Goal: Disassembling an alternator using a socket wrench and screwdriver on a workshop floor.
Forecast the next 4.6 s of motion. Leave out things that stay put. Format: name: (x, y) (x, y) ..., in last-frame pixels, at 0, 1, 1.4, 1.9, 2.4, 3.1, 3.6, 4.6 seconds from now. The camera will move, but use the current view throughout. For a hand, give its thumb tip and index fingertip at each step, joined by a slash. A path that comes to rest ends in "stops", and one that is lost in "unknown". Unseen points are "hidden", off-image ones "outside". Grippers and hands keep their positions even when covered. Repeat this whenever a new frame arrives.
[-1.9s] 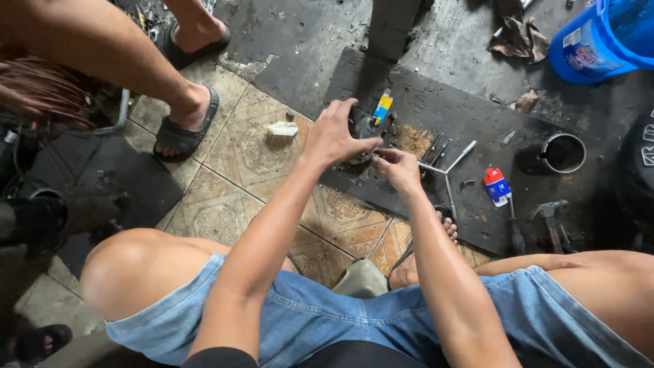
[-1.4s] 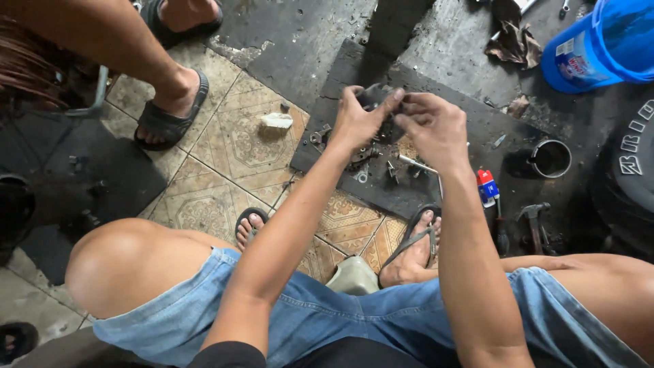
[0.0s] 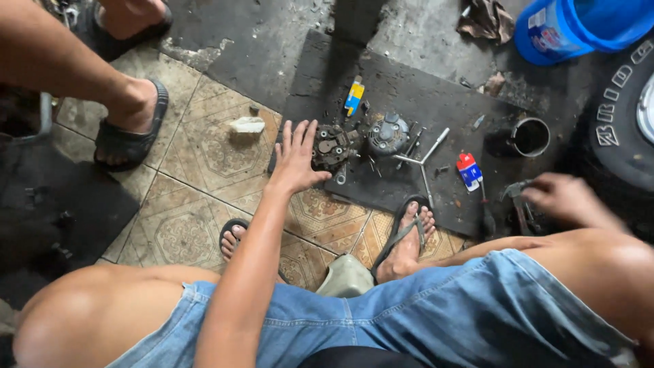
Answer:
dark metal alternator body: (331, 147) (337, 132) (347, 138) (347, 140) (347, 139) (343, 132) (351, 136) (333, 144)
black-handled screwdriver: (486, 213) (543, 66) (365, 129) (347, 136) (345, 136) (335, 123) (337, 131) hidden
left hand: (328, 176)/(314, 121) (336, 166)/(308, 127) (339, 173)/(319, 118) (335, 169)/(325, 120) (335, 168)/(324, 120) (352, 161)/(314, 123) (349, 165)/(325, 118) (340, 153)/(330, 128)
right hand: (528, 197)/(534, 188) (552, 85)/(562, 57) (384, 131)/(381, 125) (366, 141)/(368, 137) (364, 140)/(369, 138) (358, 130)/(372, 131) (370, 134)/(383, 139) (357, 143)/(347, 122)

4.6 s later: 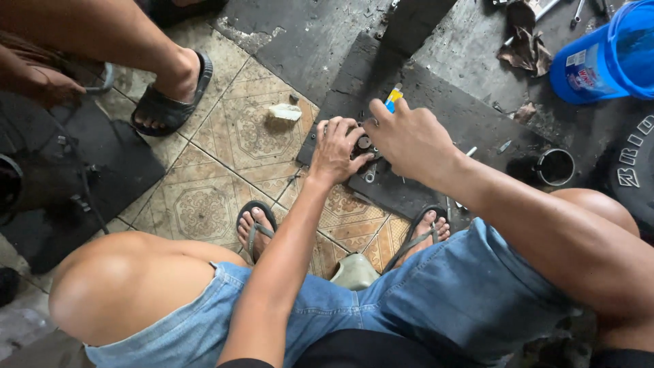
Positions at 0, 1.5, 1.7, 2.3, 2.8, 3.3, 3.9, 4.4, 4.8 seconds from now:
black-handled screwdriver: hidden hidden hidden hidden hidden (388, 136) (498, 125) (492, 138) (412, 122)
left hand: (369, 156)/(364, 130) (361, 151)/(360, 135) (361, 152)/(360, 135) (361, 152)/(362, 136) (361, 152)/(363, 137) (363, 153)/(365, 134) (407, 183)/(406, 179) (392, 178)/(387, 186) (331, 165)/(326, 170)
right hand: (392, 148)/(387, 126) (384, 140)/(393, 123) (385, 144)/(395, 118) (393, 154)/(390, 123) (388, 151)/(389, 127) (404, 143)/(394, 131) (520, 140)/(497, 113) (513, 152)/(489, 125) (418, 134)/(412, 117)

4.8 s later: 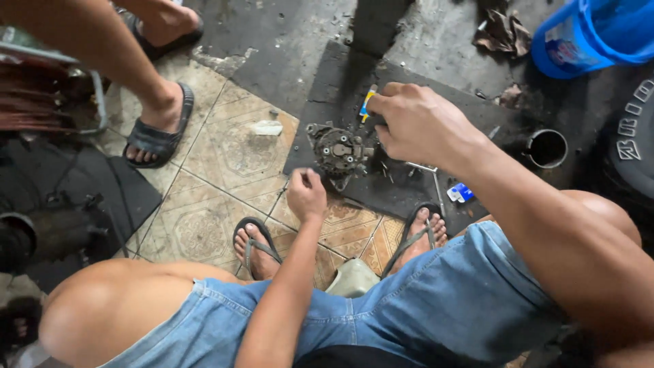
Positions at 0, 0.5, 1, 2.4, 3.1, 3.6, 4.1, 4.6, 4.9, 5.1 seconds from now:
black-handled screwdriver: (376, 120) (357, 126) (355, 131) (358, 135) (365, 130) (365, 130) (368, 126) (369, 124) hidden hidden
left hand: (316, 170)/(312, 176) (366, 170)/(319, 134) stops
right hand: (383, 131)/(376, 115) (368, 134)/(362, 120) (365, 140)/(360, 127) (368, 145)/(362, 134) (373, 137)/(369, 128) (371, 137)/(369, 128) (370, 132)/(369, 126) (372, 129)/(370, 123) (364, 148)/(362, 148) (365, 151)/(365, 149)

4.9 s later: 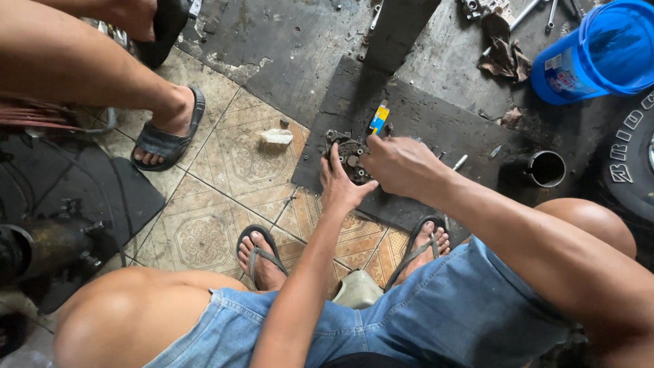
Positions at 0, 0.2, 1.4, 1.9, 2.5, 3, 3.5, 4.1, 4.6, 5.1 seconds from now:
left hand: (375, 184)/(333, 144) (376, 185)/(334, 145) (363, 195)/(352, 139) (361, 178)/(351, 137) (348, 170)/(352, 155) stops
right hand: (380, 165)/(378, 164) (380, 168)/(380, 166) (389, 155)/(392, 158) (381, 152)/(379, 137) (391, 159)/(379, 148) (379, 155)/(378, 144) (385, 155)/(383, 145) (378, 161)/(377, 128) (392, 161)/(375, 146) (368, 157)/(383, 148)

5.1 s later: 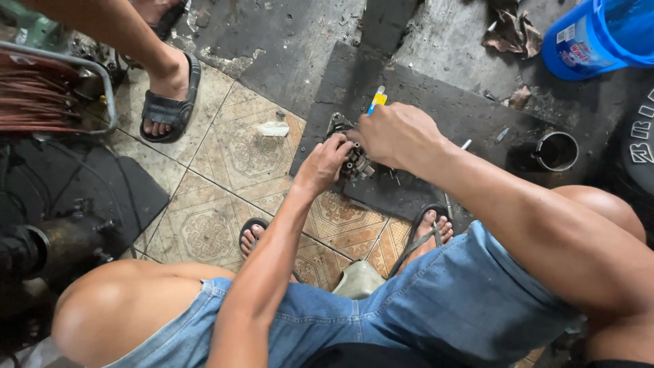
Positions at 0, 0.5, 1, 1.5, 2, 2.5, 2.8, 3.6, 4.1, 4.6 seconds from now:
black-handled screwdriver: hidden hidden hidden hidden hidden hidden hidden (367, 134) (417, 122) (477, 147)
left hand: (345, 156)/(351, 144) (346, 160)/(350, 146) (347, 158)/(347, 152) (341, 160)/(345, 147) (344, 161)/(343, 148) (350, 160)/(346, 148) (351, 161)/(347, 145) (352, 158)/(348, 139) (373, 161)/(372, 159) (382, 179)/(388, 189)
right hand: (361, 142)/(377, 132) (371, 140)/(372, 127) (370, 141)/(371, 125) (369, 146)/(362, 136) (367, 142)/(364, 130) (370, 148)/(371, 128) (370, 150)/(370, 130) (379, 140)/(378, 129) (430, 133)/(423, 118) (492, 161)/(484, 133)

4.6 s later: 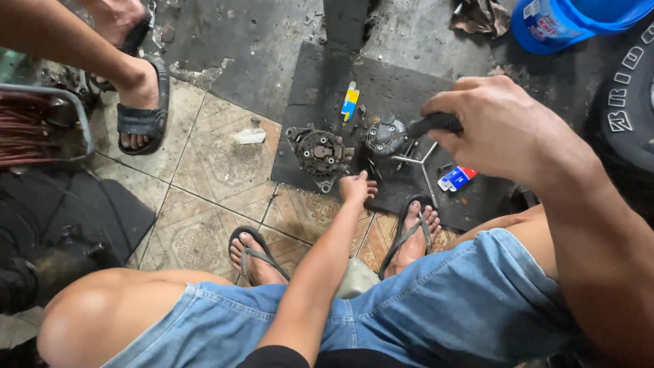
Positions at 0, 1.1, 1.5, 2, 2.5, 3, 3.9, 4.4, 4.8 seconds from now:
dark metal alternator body: (320, 152) (325, 153) (330, 151) stops
black-handled screwdriver: (427, 126) (429, 167) stops
left hand: (364, 173)/(370, 182) (346, 175)/(293, 140) (336, 179)/(303, 140) (335, 173)/(304, 137) (341, 175)/(307, 138) (340, 175)/(307, 137) (336, 172)/(306, 135) (336, 178)/(311, 137) (334, 178)/(309, 136)
right hand: (441, 137)/(431, 112) (341, 158)/(334, 151) (340, 163)/(332, 148) (342, 158)/(334, 143) (346, 161)/(337, 143) (348, 161)/(339, 142) (330, 155)/(343, 137) (327, 155)/(344, 144) (334, 159)/(338, 140)

